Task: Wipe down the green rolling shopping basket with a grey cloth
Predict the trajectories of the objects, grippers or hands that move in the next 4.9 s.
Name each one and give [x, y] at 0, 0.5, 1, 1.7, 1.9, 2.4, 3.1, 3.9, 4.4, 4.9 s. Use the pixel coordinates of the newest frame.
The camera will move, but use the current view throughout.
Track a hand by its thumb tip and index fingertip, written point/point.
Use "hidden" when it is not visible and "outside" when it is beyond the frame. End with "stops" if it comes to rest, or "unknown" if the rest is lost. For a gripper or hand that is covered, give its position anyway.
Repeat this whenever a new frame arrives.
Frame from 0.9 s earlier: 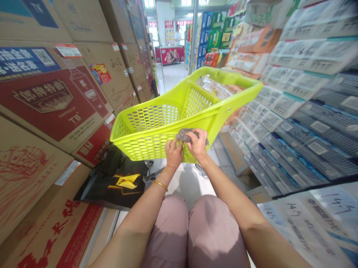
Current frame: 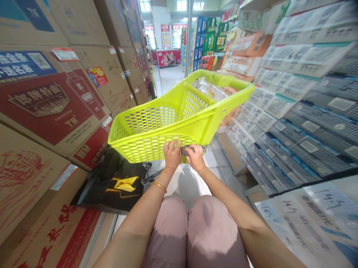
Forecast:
grey cloth: [187, 150] [184, 138] [186, 135] [185, 131] [189, 136] [186, 133] [205, 117] [182, 126] [199, 124] [168, 130]
green rolling shopping basket: [180, 118] [181, 118] [180, 119] [180, 117] [180, 117] [184, 117] [188, 118] [188, 119] [185, 122] [186, 119]
left hand: [179, 146]/[181, 142] [179, 148]/[180, 145] [178, 149]/[181, 144] [174, 125]/[175, 125] [175, 125]/[175, 125] [177, 126]/[178, 126] [177, 129]/[175, 128] [174, 129]/[174, 136] [172, 130]/[172, 136] [165, 133]/[167, 135]
right hand: [186, 153]/[183, 149] [185, 141]/[183, 137] [188, 140]/[185, 134] [187, 136]/[186, 131] [190, 141]/[188, 136] [187, 137]/[185, 131] [204, 122]/[203, 112] [183, 132]/[178, 124] [195, 127]/[195, 114] [166, 133]/[164, 124]

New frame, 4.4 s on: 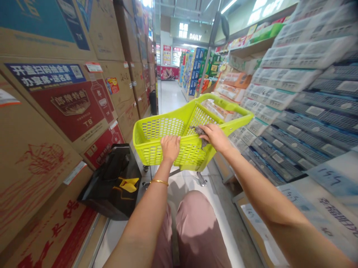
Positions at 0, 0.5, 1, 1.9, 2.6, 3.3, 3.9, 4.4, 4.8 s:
grey cloth: [201, 134] [176, 137] [185, 136] [193, 133] [187, 134] [176, 137] [191, 135] [164, 140] [169, 140]
left hand: [179, 137]/[179, 142] [173, 140]/[174, 141] [175, 138]/[176, 141] [175, 139]/[176, 139] [174, 139]/[175, 138] [173, 141]/[174, 142] [163, 142]/[162, 143] stops
right hand: [198, 136]/[198, 127] [175, 139]/[173, 132] [183, 135]/[184, 130] [194, 134]/[193, 128] [192, 137]/[187, 133] [179, 138]/[175, 134] [191, 135]/[189, 129] [168, 141]/[165, 135] [173, 142]/[168, 138]

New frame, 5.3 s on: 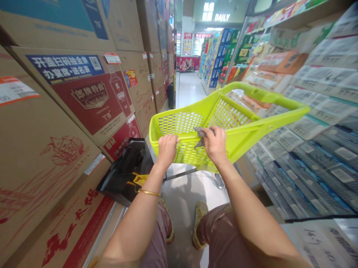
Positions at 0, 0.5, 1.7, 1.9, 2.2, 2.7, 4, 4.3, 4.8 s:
grey cloth: [201, 136] [179, 138] [187, 140] [195, 139] [197, 137] [165, 137] [168, 140] [186, 139] [169, 139]
left hand: [178, 140]/[178, 141] [175, 140]/[177, 141] [178, 141]/[179, 141] [179, 142]/[178, 139] [169, 142]/[170, 141] stops
right hand: [205, 136]/[201, 130] [183, 142]/[177, 135] [191, 141]/[185, 135] [199, 140]/[193, 133] [198, 138]/[195, 130] [168, 142]/[165, 133] [171, 142]/[164, 135] [189, 140]/[182, 134] [173, 141]/[168, 134]

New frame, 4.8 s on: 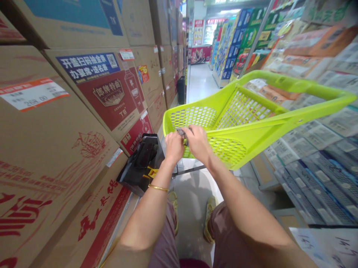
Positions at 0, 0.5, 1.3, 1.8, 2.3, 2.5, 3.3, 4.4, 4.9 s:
grey cloth: [183, 135] [197, 135] [171, 136] [192, 136] [171, 134] [175, 135] [172, 134] [190, 131] [203, 134]
left hand: [182, 137]/[184, 137] [179, 138]/[181, 135] [171, 140]/[176, 133] [174, 140]/[179, 137] [173, 140]/[180, 132] [173, 140]/[179, 137] [174, 139]/[178, 134] [189, 138]/[193, 133] [192, 136]/[192, 135]
right hand: [188, 136]/[182, 129] [201, 135]/[194, 128] [175, 139]/[168, 131] [194, 135]/[191, 128] [177, 142]/[169, 131] [181, 140]/[174, 132] [177, 139]/[171, 131] [196, 135]/[189, 126] [207, 135]/[200, 128]

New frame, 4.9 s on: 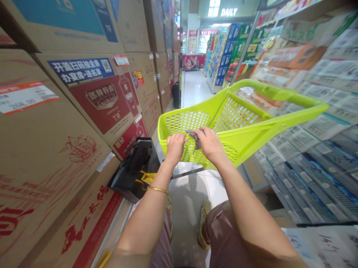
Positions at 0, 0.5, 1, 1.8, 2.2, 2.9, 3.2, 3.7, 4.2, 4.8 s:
grey cloth: [195, 138] [189, 136] [190, 138] [184, 136] [201, 138] [187, 139] [207, 137] [196, 134] [217, 136] [201, 136]
left hand: [186, 140]/[186, 139] [184, 140]/[186, 139] [183, 139]/[184, 140] [181, 140]/[185, 140] [184, 139]/[185, 139] [181, 139]/[183, 141] [179, 139]/[181, 139] [194, 140]/[197, 139] [199, 139]/[201, 138] [197, 139]/[201, 140]
right hand: [199, 139]/[193, 132] [194, 138]/[188, 131] [195, 138]/[188, 133] [187, 139]/[181, 132] [204, 138]/[197, 132] [193, 139]/[185, 132] [211, 137]/[204, 130] [200, 139]/[195, 130] [221, 137]/[214, 128] [204, 139]/[198, 130]

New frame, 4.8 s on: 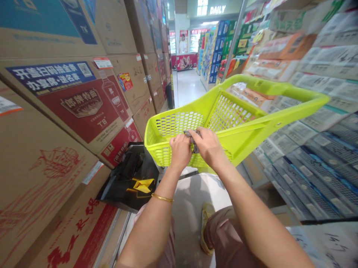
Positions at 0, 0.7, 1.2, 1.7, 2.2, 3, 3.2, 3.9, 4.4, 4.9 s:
grey cloth: [191, 138] [208, 136] [198, 138] [201, 137] [207, 139] [204, 139] [204, 136] [204, 133] [227, 132] [203, 134]
green rolling shopping basket: [212, 124] [213, 124] [215, 123] [214, 124] [217, 126] [223, 131] [219, 131] [219, 126] stops
left hand: [188, 141]/[193, 141] [191, 139]/[193, 141] [191, 139]/[192, 142] [191, 140]/[193, 141] [193, 139]/[195, 141] [196, 139]/[199, 139] [199, 138]/[202, 139] [202, 136]/[205, 138] [203, 135]/[203, 139] [200, 136]/[203, 139]
right hand: [195, 141]/[188, 132] [211, 137]/[203, 129] [201, 139]/[194, 132] [204, 137]/[198, 131] [209, 138]/[202, 131] [207, 138]/[200, 132] [205, 139]/[199, 130] [208, 139]/[202, 130] [231, 134]/[222, 126] [204, 139]/[198, 130]

